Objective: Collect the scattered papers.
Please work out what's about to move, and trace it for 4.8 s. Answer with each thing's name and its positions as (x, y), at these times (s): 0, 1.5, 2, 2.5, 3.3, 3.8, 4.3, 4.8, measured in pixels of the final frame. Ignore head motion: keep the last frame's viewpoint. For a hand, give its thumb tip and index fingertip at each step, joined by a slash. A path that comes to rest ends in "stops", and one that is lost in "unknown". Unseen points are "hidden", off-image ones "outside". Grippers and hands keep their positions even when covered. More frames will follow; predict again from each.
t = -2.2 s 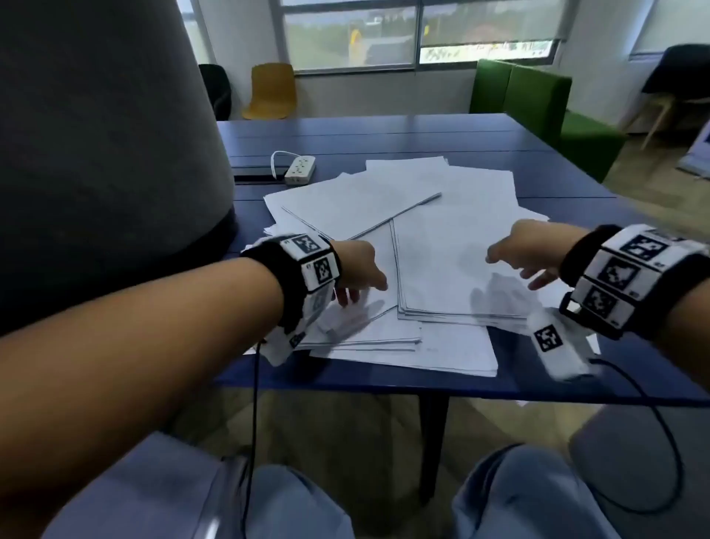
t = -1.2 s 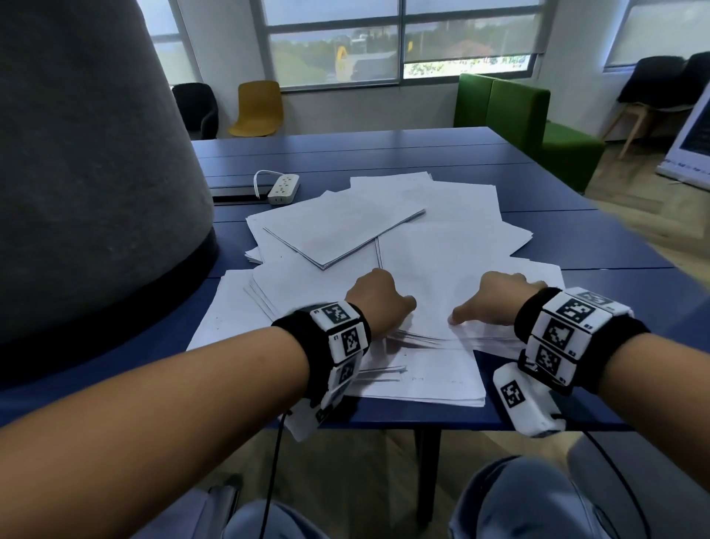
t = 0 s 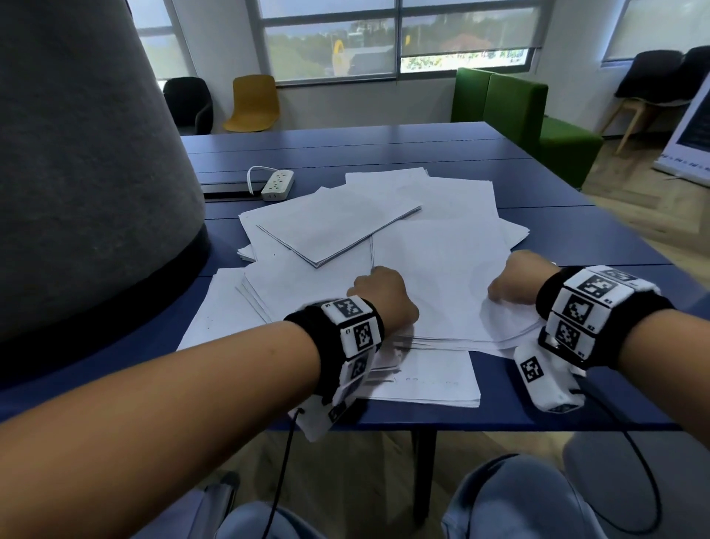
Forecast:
stack of white papers: (442, 280) (345, 162) (321, 199) (323, 254) (262, 315) (260, 311) (259, 312) (260, 324)
thin bundle of white sheets: (338, 223) (338, 223) (338, 223) (338, 223) (338, 223) (351, 188) (366, 148) (327, 201)
left hand: (402, 310)/(389, 295) (294, 258)/(291, 216) (280, 271)/(280, 240) (272, 290)/(278, 288) (209, 361)/(213, 346) (209, 361)/(215, 339) (207, 360)/(216, 345) (195, 354)/(210, 351)
right hand: (498, 292)/(504, 287) (417, 204)/(410, 178) (378, 226)/(377, 207) (383, 260)/(386, 259) (344, 217)/(354, 215) unknown

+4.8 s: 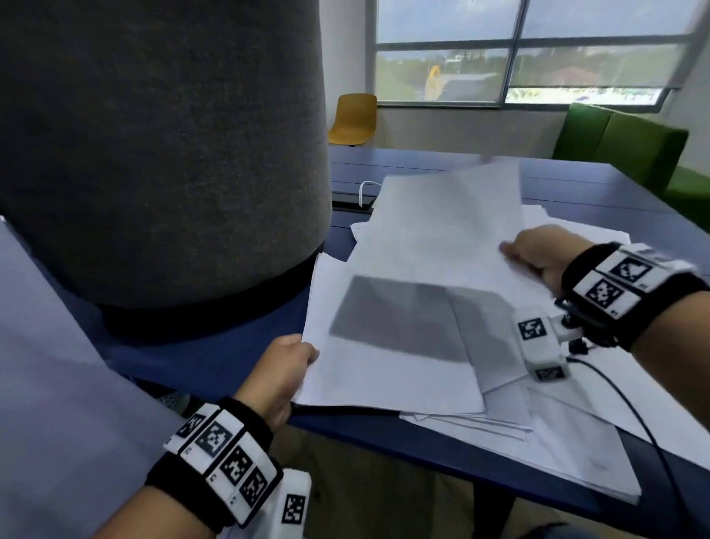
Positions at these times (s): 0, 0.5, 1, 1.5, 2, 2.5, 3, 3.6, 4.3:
stack of white papers: (386, 345) (382, 334) (396, 337) (473, 289) outside outside outside outside outside
thin bundle of white sheets: (444, 228) (387, 319) (386, 329) hidden hidden hidden hidden hidden hidden
sheaf of white papers: hidden hidden hidden hidden (434, 309) (434, 309) (434, 309) (447, 325) (455, 293)
left hand: (314, 357)/(329, 358) (302, 318)/(334, 343) (330, 357)/(334, 338) (363, 325)/(368, 297) (479, 325)/(483, 337) (466, 367)/(473, 373) (464, 367)/(472, 373) (450, 382)/(417, 345) (439, 352)/(398, 309)
right hand: (505, 246)/(511, 251) (449, 312)/(452, 322) (443, 318)/(444, 321) (479, 285)/(475, 295) outside outside outside (535, 310)/(564, 310) (539, 253)/(540, 243)

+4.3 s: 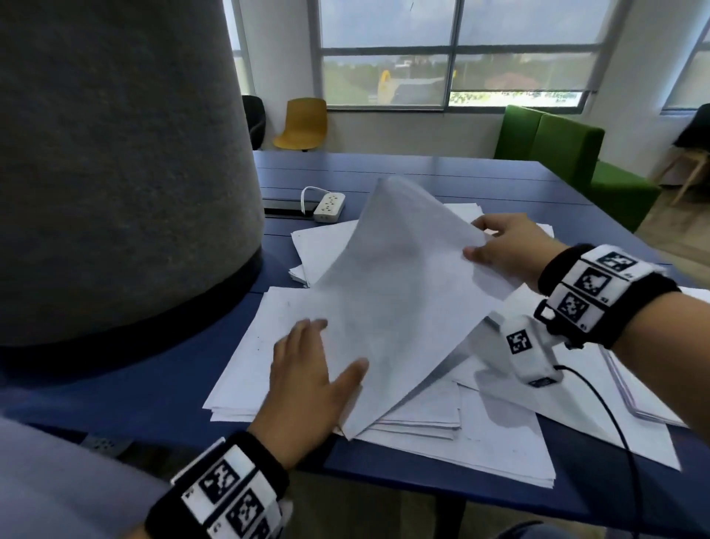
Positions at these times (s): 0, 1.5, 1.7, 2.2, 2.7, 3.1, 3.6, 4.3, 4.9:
sheaf of white papers: (394, 295) (377, 375) (383, 381) (382, 378) (344, 412) (337, 422) (369, 382) (347, 398) (348, 399)
thin bundle of white sheets: hidden (481, 246) (480, 248) (482, 241) (369, 273) (360, 321) (364, 361) hidden hidden
left hand: (367, 359)/(329, 318) (319, 380)/(325, 351) (315, 375)/(326, 354) (308, 375)/(315, 350) (302, 377)/(322, 359) (309, 368)/(317, 372) (302, 371)/(321, 354) (268, 393)/(280, 365) (274, 383)/(278, 358)
right hand: (462, 251)/(462, 241) (448, 300)/(460, 294) (463, 311)/(487, 297) (480, 273)/(482, 272) (362, 338)/(376, 344) (301, 375)/(329, 391) (422, 317)/(437, 323) (398, 263)/(390, 252) (374, 264)/(383, 264)

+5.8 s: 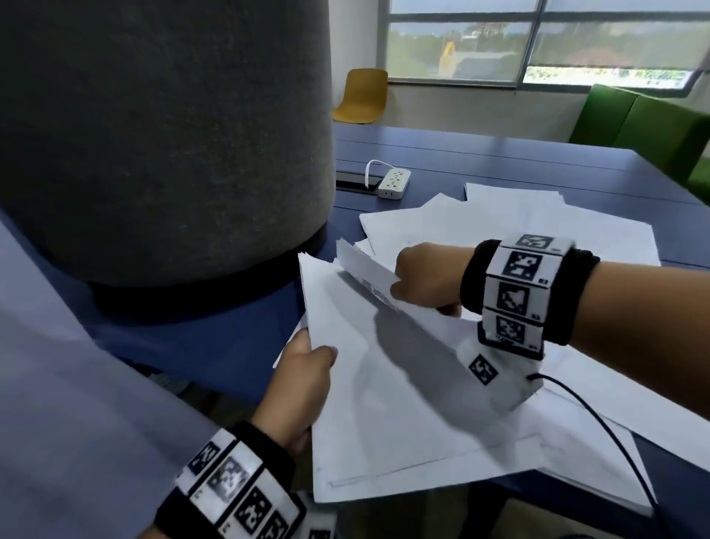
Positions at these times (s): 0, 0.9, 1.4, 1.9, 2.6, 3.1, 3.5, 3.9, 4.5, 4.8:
sheaf of white papers: (410, 389) (387, 407) (416, 378) (413, 371) (411, 364) (408, 376) (392, 396) (399, 397) (405, 370) (408, 372)
thin bundle of white sheets: (405, 300) (381, 369) (417, 367) hidden hidden hidden hidden hidden hidden hidden
white sheets with printed text: (427, 228) (427, 228) (427, 228) (434, 234) (449, 223) (480, 282) (395, 384) (372, 395) (412, 372) hidden
left hand: (331, 356)/(348, 329) (347, 353)/(357, 324) (334, 352)/(351, 323) (327, 351)/(345, 347) (327, 350)/(348, 344) (323, 349)/(344, 336) (328, 347)/(347, 333) (329, 325)/(344, 348) (334, 365)/(345, 332) (335, 366)/(348, 340)
right hand: (403, 284)/(422, 294) (325, 300)/(333, 338) (425, 267)/(430, 277) (469, 273)/(466, 253) (485, 213)/(485, 212) (432, 240)/(463, 239) (366, 312)/(384, 335) (336, 317)/(334, 345) (424, 269)/(422, 277) (522, 265)/(538, 251)

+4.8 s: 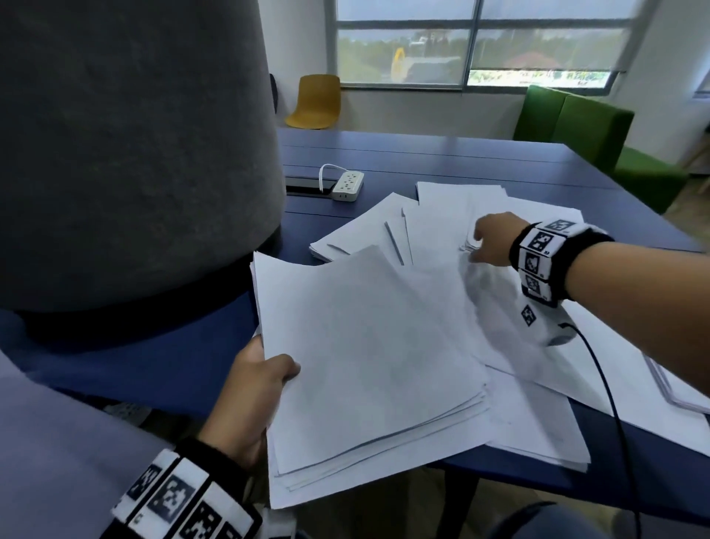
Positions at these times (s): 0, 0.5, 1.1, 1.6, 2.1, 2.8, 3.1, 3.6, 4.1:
sheaf of white papers: (366, 367) (361, 367) (363, 365) (369, 363) (368, 362) (352, 393) (354, 352) (364, 361) (367, 366)
small bundle of white papers: (532, 211) (532, 211) (514, 205) (507, 208) (506, 222) (348, 316) (346, 343) (365, 366) hidden
left hand: (294, 369)/(306, 342) (293, 373)/(308, 347) (295, 369)/(308, 343) (296, 368)/(309, 343) (295, 365)/(311, 347) (284, 351)/(304, 340) (290, 322)/(310, 329) (300, 363)/(299, 331) (298, 362)/(302, 336)
right hand: (468, 255)/(481, 241) (492, 251)/(504, 247) (479, 259)/(455, 241) (468, 257)/(474, 249) (495, 212)/(494, 199) (359, 349)/(351, 354) (337, 408)/(332, 410) (402, 398)/(392, 340) (514, 381)/(507, 342)

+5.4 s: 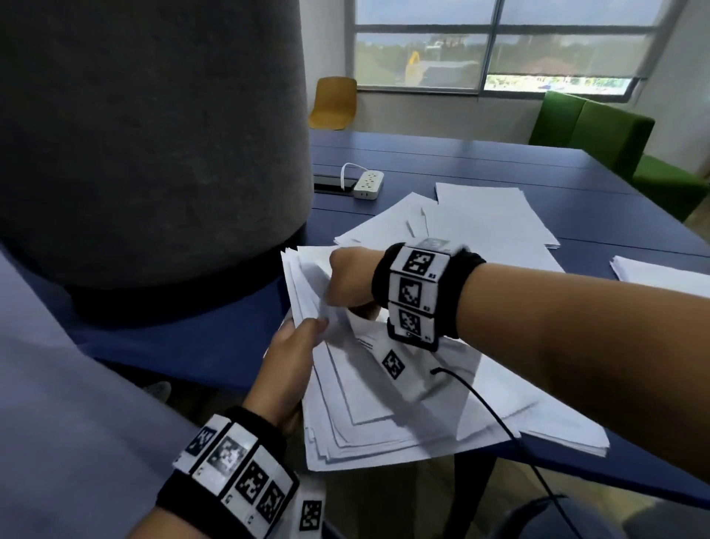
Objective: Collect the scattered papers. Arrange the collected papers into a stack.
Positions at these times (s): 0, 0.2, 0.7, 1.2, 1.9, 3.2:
sheaf of white papers: (383, 372) (379, 373) (383, 377) (382, 350) (426, 346) outside
few white sheets: (444, 361) (423, 355) (373, 323) (392, 331) (457, 351) hidden
left hand: (324, 319)/(337, 312) (334, 319)/(340, 314) (325, 329)/(337, 334) (311, 340)/(326, 327) (379, 315)/(384, 288) outside/(651, 327)
right hand: (336, 291)/(350, 298) (311, 294)/(323, 311) (333, 293)/(335, 304) (434, 277)/(442, 286) (487, 309)/(489, 316) outside

